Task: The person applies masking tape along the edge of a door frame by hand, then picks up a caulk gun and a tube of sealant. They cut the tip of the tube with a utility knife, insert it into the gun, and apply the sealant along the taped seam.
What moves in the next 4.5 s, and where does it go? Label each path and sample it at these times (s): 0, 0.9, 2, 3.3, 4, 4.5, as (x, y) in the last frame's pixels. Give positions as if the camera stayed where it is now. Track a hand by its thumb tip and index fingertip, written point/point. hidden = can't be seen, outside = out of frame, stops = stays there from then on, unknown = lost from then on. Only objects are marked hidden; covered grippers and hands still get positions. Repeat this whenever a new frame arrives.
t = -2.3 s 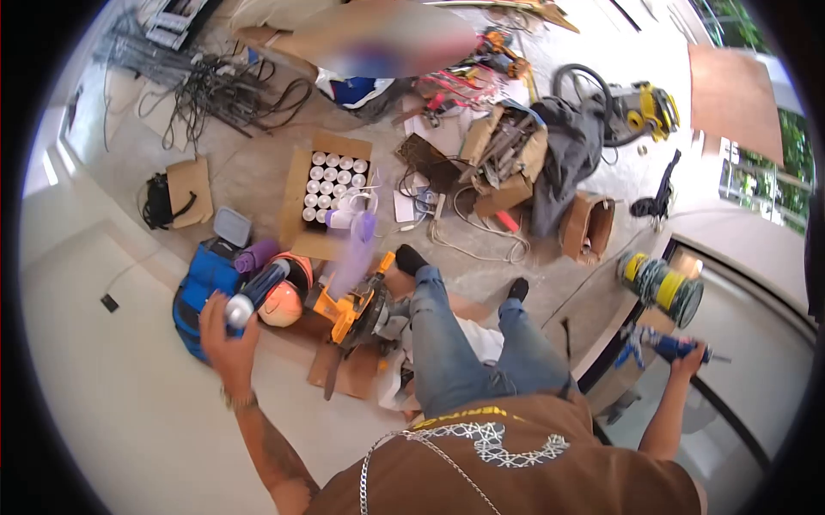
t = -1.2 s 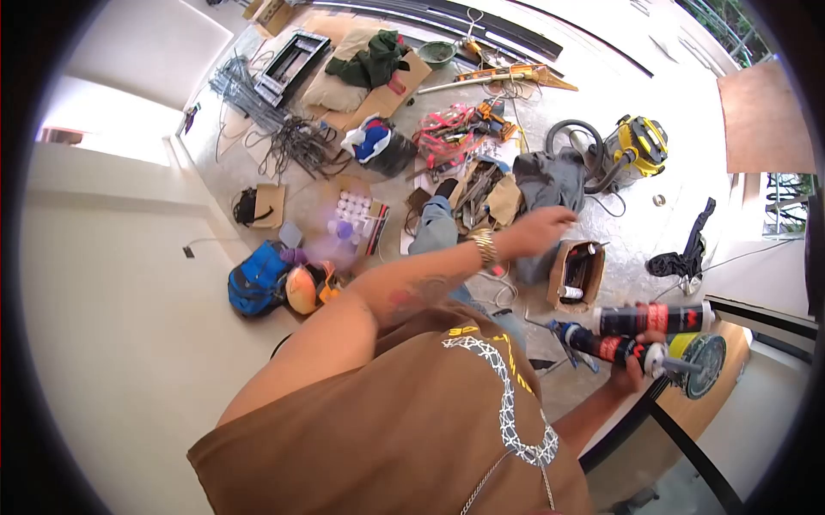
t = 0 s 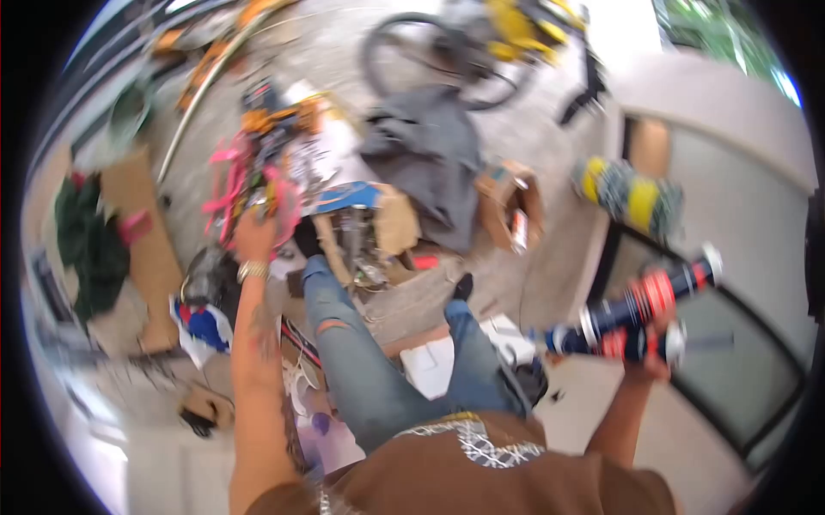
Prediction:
blue caulk gun: (570, 341) (682, 392) (682, 453) (663, 455) (674, 478) (707, 481)
black sealant tube with red label: (650, 296) (714, 404) (656, 384) (715, 426) hidden hidden
black sealant tube with red label: (632, 344) (703, 408) (699, 447) (699, 421) (693, 467) (711, 468)
yellow and silver utility knife: (263, 203) (644, 374) hidden (599, 487) (613, 484) (574, 467)
gray sealant nozzle: (709, 341) (718, 401) hidden (745, 395) (741, 461) (743, 459)
left hand: (270, 219)/(261, 215) (644, 389)/(652, 372) (660, 452)/(657, 445) (622, 475)/(619, 471) (633, 478)/(632, 472) (598, 473)/(593, 453)
right hand: (652, 358)/(658, 310) (716, 404)/(716, 392) (635, 404)/(638, 399) (685, 438)/(682, 430) (681, 472)/(673, 473) (710, 465)/(706, 473)

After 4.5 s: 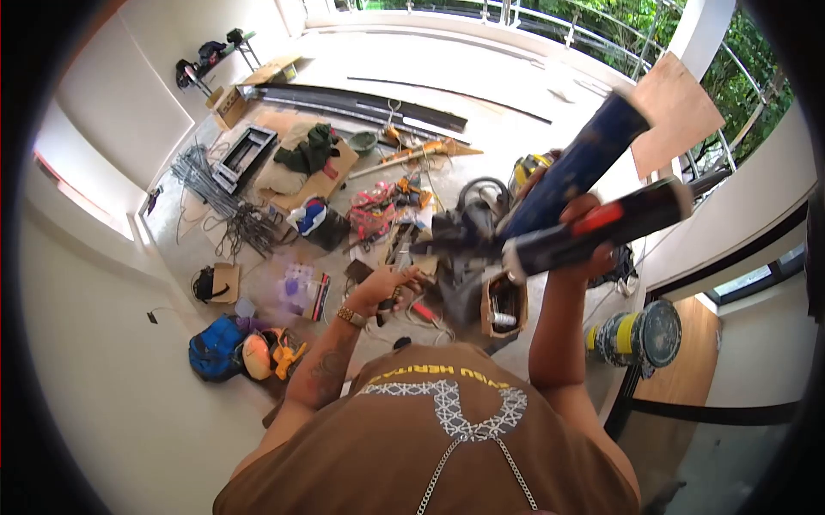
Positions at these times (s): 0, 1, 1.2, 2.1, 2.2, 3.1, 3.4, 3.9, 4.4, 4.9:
blue caulk gun: (552, 191) (608, 152) (634, 139) (528, 211) (519, 218) (431, 282) (426, 297) (466, 325) (457, 337) (450, 330)
black sealant tube with red label: (597, 229) (676, 163) (672, 170) (667, 174) (644, 177) (456, 287) (451, 297) (447, 279) (416, 303) (399, 291)
yellow and silver utility knife: (397, 291) (393, 270) (390, 279) (422, 286) (424, 288) (379, 223) (376, 237) (373, 237) (356, 254) (366, 271)
gray sealant nozzle: (708, 182) (760, 195) (761, 197) (764, 141) (752, 160) (425, 222) (413, 234) (426, 217) (391, 243) (392, 232)
left hand: (410, 267)/(422, 287) (412, 271)/(415, 272) (416, 282)/(416, 285) (428, 286)/(436, 300) (429, 285)/(436, 301) (407, 233)/(419, 211) (408, 253)/(420, 237) (409, 248)/(413, 228) (390, 268)/(388, 254) (403, 293)/(388, 263)
right hand: (612, 253)/(565, 215) (703, 166)/(667, 126) (691, 166)/(655, 132) (684, 194)/(646, 146) (646, 191)/(615, 153) (455, 323)/(441, 296) (455, 334)/(436, 311) (436, 308)/(433, 275) (424, 327)/(419, 304) (407, 314)/(398, 285)

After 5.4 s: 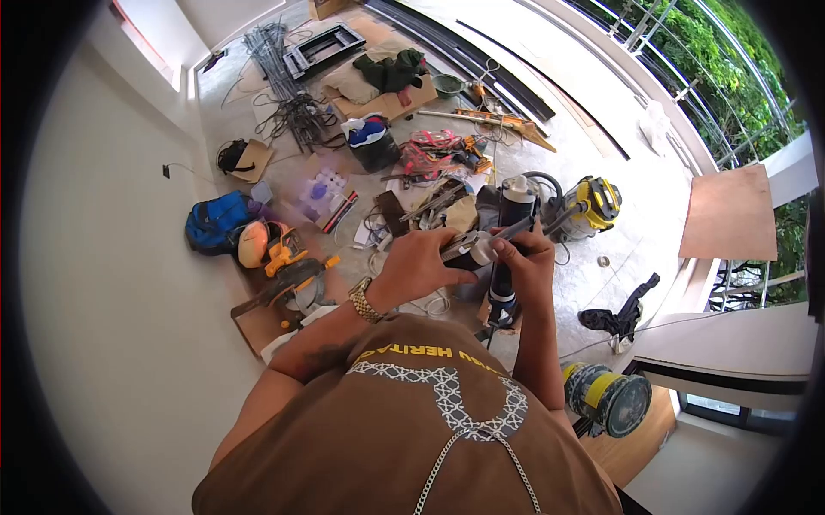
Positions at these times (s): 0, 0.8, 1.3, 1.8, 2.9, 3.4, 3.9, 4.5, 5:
blue caulk gun: (500, 317) (469, 318) (363, 228) (331, 183) (461, 218) (407, 270) (499, 403) (510, 401) (506, 404)
black sealant tube with red label: (512, 238) (471, 241) (379, 165) (349, 143) (488, 166) (441, 251) (526, 378) (546, 390) (541, 384)
black sealant tube with red label: (462, 250) (417, 301) (319, 203) (280, 178) hidden hidden hidden hidden hidden
yellow and silver utility knife: (462, 245) (437, 257) (327, 184) (287, 165) (252, 195) (344, 173) (507, 318) (518, 297) (510, 301)
gray sealant nozzle: (514, 230) (493, 253) (386, 171) (355, 125) (502, 128) (459, 265) (530, 402) (556, 412) (543, 406)
left hand: (474, 282)/(455, 248) (437, 296)/(446, 274) (318, 208)/(331, 183) (278, 178)/(294, 159) (258, 196)/(259, 195) (335, 183)/(350, 180) (506, 313)/(514, 318) (511, 299)/(529, 293) (503, 302)/(516, 300)
right hand: (494, 243)/(497, 237) (476, 268)/(468, 252) (373, 188)/(380, 186) (349, 136)/(355, 136) (493, 121)/(508, 134) (434, 277)/(437, 276) (512, 413)/(508, 394) (541, 416)/(539, 399) (526, 406)/(524, 394)

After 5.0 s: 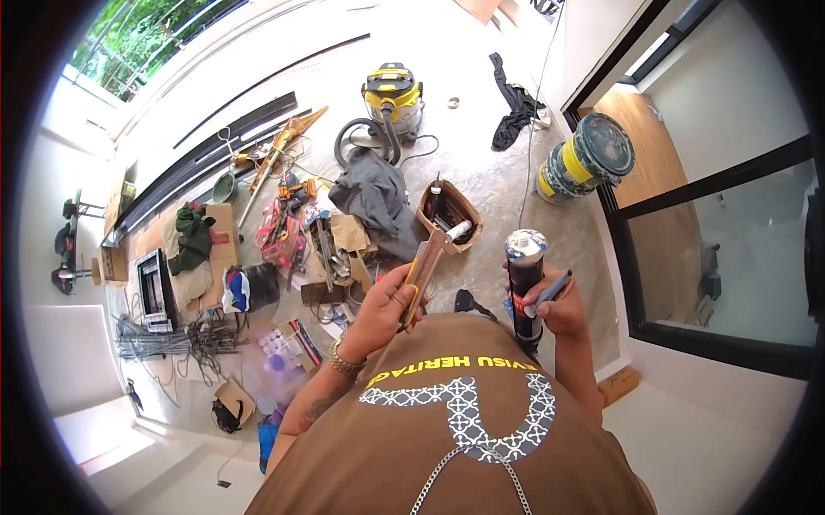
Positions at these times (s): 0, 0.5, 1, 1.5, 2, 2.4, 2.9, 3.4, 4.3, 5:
blue caulk gun: (526, 332) (518, 334) (503, 340) (491, 346) (439, 333) (430, 332) (402, 340) (392, 346) (392, 350) (476, 328)
black sealant tube with red label: (526, 283) (503, 293) (482, 306) (461, 311) (424, 317) (412, 318) (386, 332) (377, 339) (383, 344) (463, 295)
yellow and silver utility knife: (421, 277) (439, 283) (426, 306) (403, 324) (381, 335) (372, 335) (351, 350) (344, 359) (325, 365) (296, 327)
gray sealant nozzle: (550, 292) (528, 301) (511, 312) (492, 314) (452, 331) (431, 339) (409, 340) (401, 339) (414, 361) (477, 283)
left hand: (417, 289)/(425, 266) (425, 314)/(428, 294) (397, 316)/(406, 307) (399, 344)/(388, 327) (377, 350)/(364, 349) (370, 352)/(358, 353) (353, 369)/(351, 369) (346, 376)/(344, 375) (338, 365)/(341, 356) (297, 346)/(307, 340)
right hand: (538, 316)/(527, 302) (509, 335)/(498, 319) (507, 343)/(491, 328) (491, 348)/(477, 334) (439, 365)/(437, 349) (423, 364)/(424, 348) (409, 371)/(411, 358) (403, 371)/(404, 360) (407, 390)/(399, 370) (461, 305)/(466, 295)

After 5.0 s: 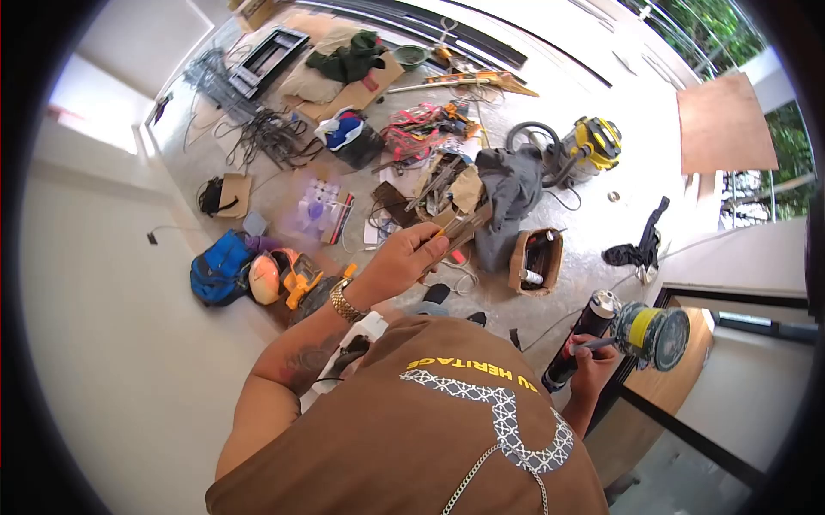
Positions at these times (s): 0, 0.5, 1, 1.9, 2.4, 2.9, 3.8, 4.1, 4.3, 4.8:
blue caulk gun: (562, 368) (586, 432) (625, 474) (727, 390) (753, 356) (746, 360) (742, 367) (736, 369) (734, 366) (734, 362)
black sealant tube with red label: (579, 341) (616, 429) (639, 480) (731, 395) (758, 358) (749, 362) (746, 369) (740, 371) (737, 367) (738, 363)
yellow and silver utility knife: (458, 232) (525, 248) hidden hidden hidden hidden hidden hidden hidden hidden
gray sealant nozzle: (596, 344) (635, 444) (642, 494) (729, 407) (756, 369) (770, 399) (768, 391) (761, 391) stops
left hand: (446, 246)/(447, 249) (519, 258)/(536, 226) (425, 327)/(417, 323) (590, 295)/(579, 288) (731, 356)/(749, 340) (738, 367)/(746, 356) (738, 367)/(743, 359) (731, 371)/(737, 361) (727, 366)/(736, 356) (728, 366)/(737, 354)
right hand: (577, 347)/(575, 342) (628, 449)/(625, 430) (638, 496)/(637, 486) (730, 401)/(726, 396) (757, 361)/(757, 353) (769, 403)/(774, 390) (767, 390)/(769, 379) (761, 388)/(759, 388) (760, 384)/(760, 384) (762, 387)/(762, 377)

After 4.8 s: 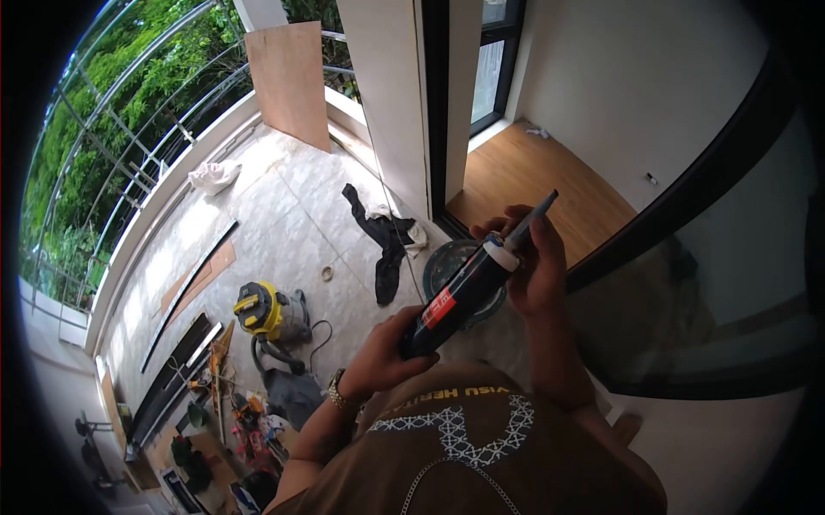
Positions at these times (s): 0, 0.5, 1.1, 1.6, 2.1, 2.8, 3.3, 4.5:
blue caulk gun: (446, 319) (447, 326) (435, 332) (310, 282) (279, 261) (265, 141) (250, 62) outside
black sealant tube with red label: (456, 299) (457, 306) (441, 314) (317, 271) (284, 247) (282, 107) (280, 33) hidden
gray sealant nozzle: (532, 220) (538, 225) (494, 234) (344, 195) (290, 176) (327, 47) outside hidden
left hand: (435, 362)/(429, 311) (434, 364)/(429, 317) (425, 368)/(417, 328) (299, 317)/(305, 281) (261, 287)/(279, 267) (241, 174)/(238, 166) (251, 92)/(265, 83) unknown
right hand: (538, 220)/(513, 212) (519, 239)/(514, 240) (500, 248)/(483, 225) (345, 199)/(339, 187) (287, 174)/(278, 172) (283, 96)/(288, 88) (293, 11)/(289, 15) outside

